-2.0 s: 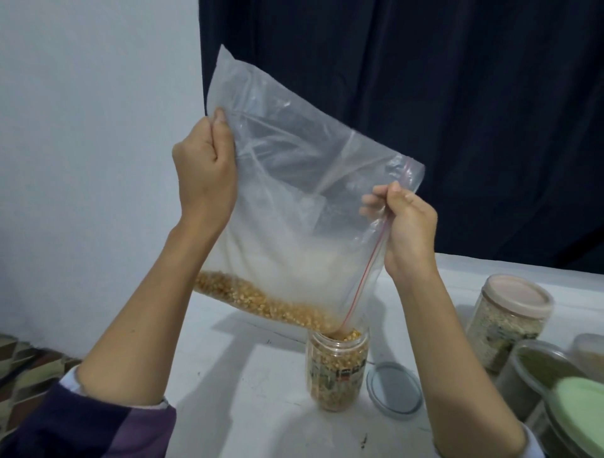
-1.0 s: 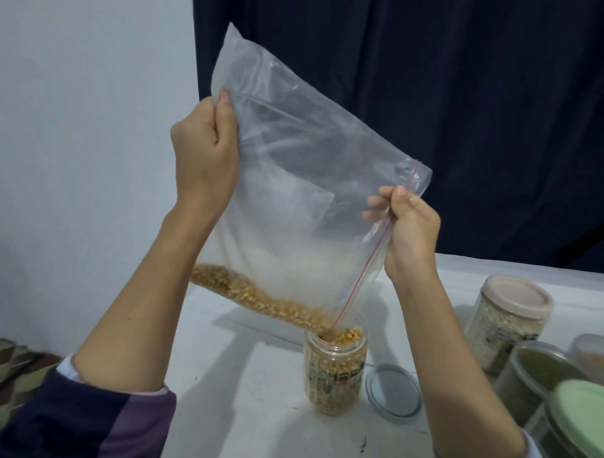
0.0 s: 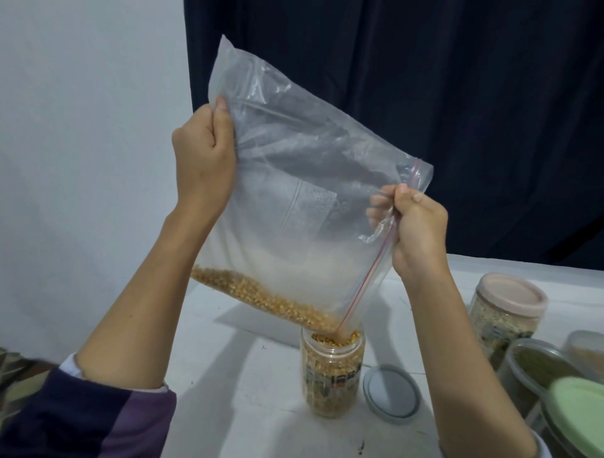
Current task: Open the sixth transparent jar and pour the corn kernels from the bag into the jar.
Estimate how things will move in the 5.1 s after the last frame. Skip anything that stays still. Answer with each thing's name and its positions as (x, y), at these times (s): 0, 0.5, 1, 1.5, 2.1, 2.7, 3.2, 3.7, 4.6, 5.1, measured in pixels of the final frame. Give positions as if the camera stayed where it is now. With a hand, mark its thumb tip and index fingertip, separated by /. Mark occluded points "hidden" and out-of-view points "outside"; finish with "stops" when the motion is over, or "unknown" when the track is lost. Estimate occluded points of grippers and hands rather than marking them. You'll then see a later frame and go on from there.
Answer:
clear zip bag: (302, 198) (300, 192) (305, 194) (301, 193) (301, 194) (308, 206) (299, 203) (298, 204) (309, 193) (312, 190)
left hand: (218, 98)/(222, 141) (222, 88)/(222, 128) (223, 94)/(224, 132) (231, 88)/(227, 123) (231, 84)/(227, 122) (240, 175)/(225, 196) (226, 156)/(193, 185) (223, 159)/(195, 192) (235, 139)/(204, 175) (246, 132)/(211, 167)
right hand: (402, 187)/(383, 191) (398, 189)/(380, 191) (406, 187)/(387, 189) (404, 196)/(385, 197) (401, 198)/(384, 199) (411, 211)/(396, 210) (410, 206)/(393, 205) (410, 206)/(393, 205) (421, 206)/(402, 205) (424, 210)/(407, 207)

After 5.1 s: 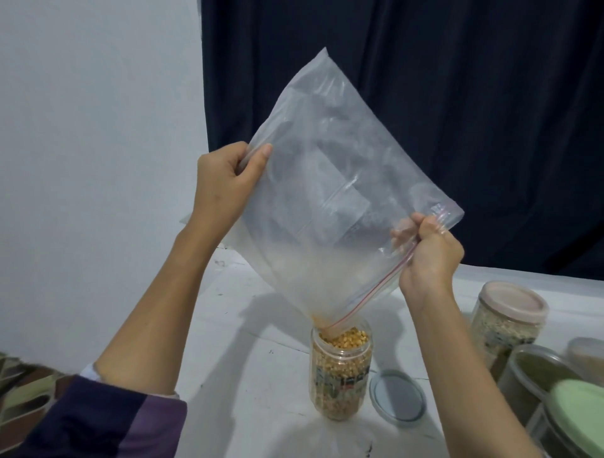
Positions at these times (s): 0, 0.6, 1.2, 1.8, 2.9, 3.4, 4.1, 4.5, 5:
clear zip bag: (326, 198) (334, 199) (335, 188) (340, 186) (478, 256) outside outside outside outside
left hand: (266, 144)/(236, 176) (271, 144)/(241, 176) (267, 144)/(237, 175) (269, 153)/(246, 137) (373, 244)/(384, 238) outside outside outside outside
right hand: (430, 219)/(414, 215) (433, 222)/(417, 219) (432, 217)/(417, 213) (431, 218)/(420, 213) (558, 248)/(559, 239) outside outside outside outside

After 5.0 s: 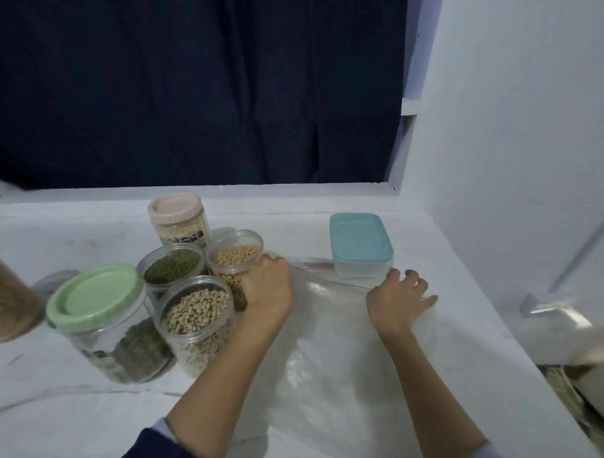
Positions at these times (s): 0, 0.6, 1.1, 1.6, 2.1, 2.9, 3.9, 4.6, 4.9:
clear zip bag: (335, 354) (343, 354) (348, 341) (339, 335) (329, 338) (329, 335) (291, 335) hidden hidden
round pale blue lid: (62, 313) (62, 313) (62, 313) (62, 313) (62, 313) (62, 313) (62, 313) (65, 313) (78, 304)
clear jar of soybeans: (234, 264) (234, 264) (234, 264) (234, 264) (234, 264) (243, 251) stops
translucent rectangular container: (361, 260) (358, 258) (359, 243) (359, 243) (365, 251) stops
teal rectangular lid: (361, 237) (359, 235) (362, 223) (361, 227) (363, 234) stops
left hand: (278, 267)/(273, 260) (324, 288)/(324, 280) (313, 270)/(322, 260) (306, 274)/(313, 272) (312, 224)/(302, 208) (260, 242)/(239, 201) (203, 169)/(197, 179) outside outside
right hand: (386, 290)/(394, 274) (377, 288)/(369, 258) (369, 243)/(353, 217) (363, 273)/(351, 241) (352, 263)/(344, 249) (257, 302)/(266, 270) (221, 192)/(215, 189) (20, 312)/(77, 276) (38, 313)/(72, 270)

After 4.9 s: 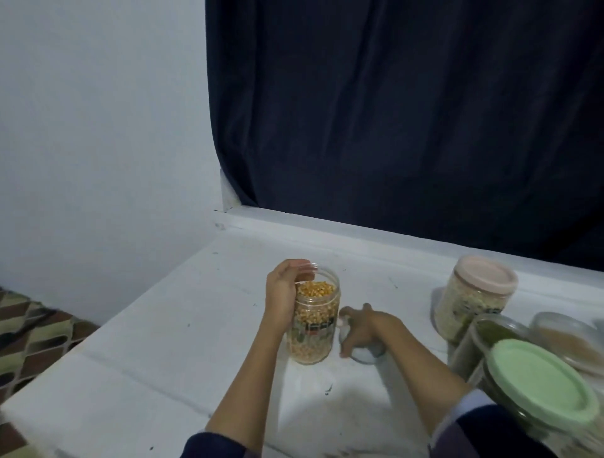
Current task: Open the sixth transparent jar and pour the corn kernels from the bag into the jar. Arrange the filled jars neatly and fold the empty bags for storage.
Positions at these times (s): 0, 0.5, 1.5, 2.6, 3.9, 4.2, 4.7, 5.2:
clear jar of corn kernels: (313, 319) (312, 325) (309, 326) (351, 320) (431, 257) (428, 258) (430, 253) (430, 253)
round pale blue lid: (363, 344) (317, 274) (311, 287) (354, 278) (438, 223) stops
jar with pink lid: (475, 297) (475, 297) (475, 297) (475, 297) (466, 258) (467, 257) stops
jar with green lid: (528, 401) (528, 401) (528, 401) (528, 401) (528, 401) (528, 401) (528, 401) (477, 387)
left hand: (298, 268)/(309, 266) (289, 247)/(308, 263) (295, 273)/(298, 265) (330, 259)/(341, 278) (420, 217)/(421, 220) (420, 215)/(407, 219) (391, 274)/(400, 272) (379, 287)/(388, 285)
right hand: (335, 343)/(344, 304) (319, 289)/(326, 268) (321, 279)/(308, 279) (356, 290)/(355, 246) (453, 248)/(466, 216) (452, 245)/(480, 205) (459, 312)/(453, 296) (483, 386)/(437, 325)

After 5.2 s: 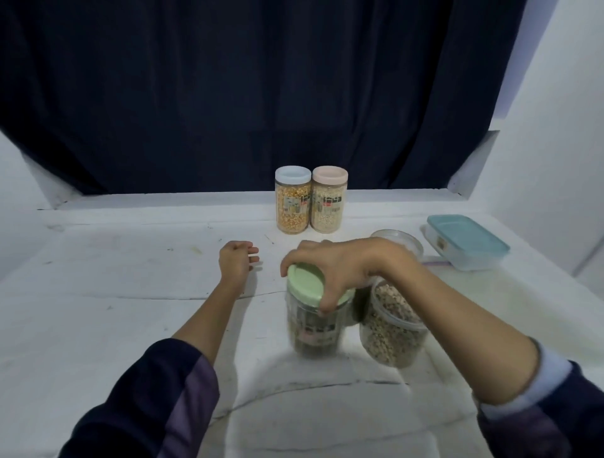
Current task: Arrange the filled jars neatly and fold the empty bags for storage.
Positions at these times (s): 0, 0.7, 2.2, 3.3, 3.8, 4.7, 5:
jar with green lid: (317, 312) (358, 212) (365, 187) stops
clear jar of green mung beans: (359, 300) (345, 276) (376, 220) (376, 227) stops
clear jar of soybeans: (396, 247) (396, 247) (396, 247) (320, 264) (305, 264) (295, 230) (297, 229)
clear jar of black-eyed peas: (394, 326) (394, 326) (394, 326) (394, 326) (360, 284) (332, 230) (332, 228)
left hand: (242, 248)/(251, 244) (327, 286)/(330, 244) (377, 227)/(344, 209) (342, 253)/(296, 227) (326, 250)/(276, 228) (316, 221)/(274, 199) (316, 204)/(268, 195)
right hand: (318, 309)/(281, 269) (351, 215)/(354, 185) (371, 183)/(382, 160) (388, 287)/(364, 251) (359, 289)/(355, 244) (329, 224)/(332, 205) (331, 216)/(332, 212)

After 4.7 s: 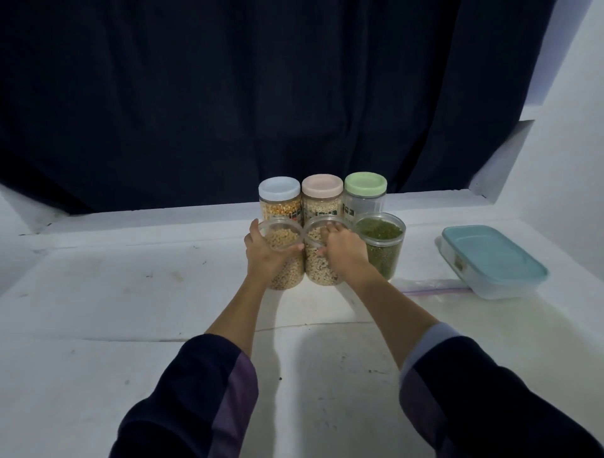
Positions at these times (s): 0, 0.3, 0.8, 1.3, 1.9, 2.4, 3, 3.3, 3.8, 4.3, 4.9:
translucent rectangular container: (489, 272) (489, 272) (494, 267) (485, 243) (355, 247) (230, 344) (243, 390) (229, 404) (229, 404) (237, 362) (235, 350)
teal rectangular lid: (494, 254) (494, 254) (497, 251) (495, 230) (346, 202) (219, 252) (221, 271) (230, 317) (158, 314) (182, 351) (168, 355)
left hand: (304, 245)/(256, 218) (301, 227)/(248, 216) (443, 261)/(447, 273) (459, 238)/(469, 249) (318, 223)/(342, 213) (181, 298)/(212, 268) (215, 353)/(238, 346) (159, 325)/(181, 330) (107, 325)/(107, 314) (142, 367)/(136, 368) (256, 267)/(249, 259)
right hand: (319, 247)/(324, 224) (320, 239)/(323, 233) (453, 260)/(469, 252) (485, 238)/(478, 240) (349, 235)/(345, 219) (218, 225)/(253, 268) (256, 213)/(256, 236) (233, 256)/(245, 271) (258, 291)/(271, 277) (278, 318)/(267, 299) (382, 264)/(376, 277)

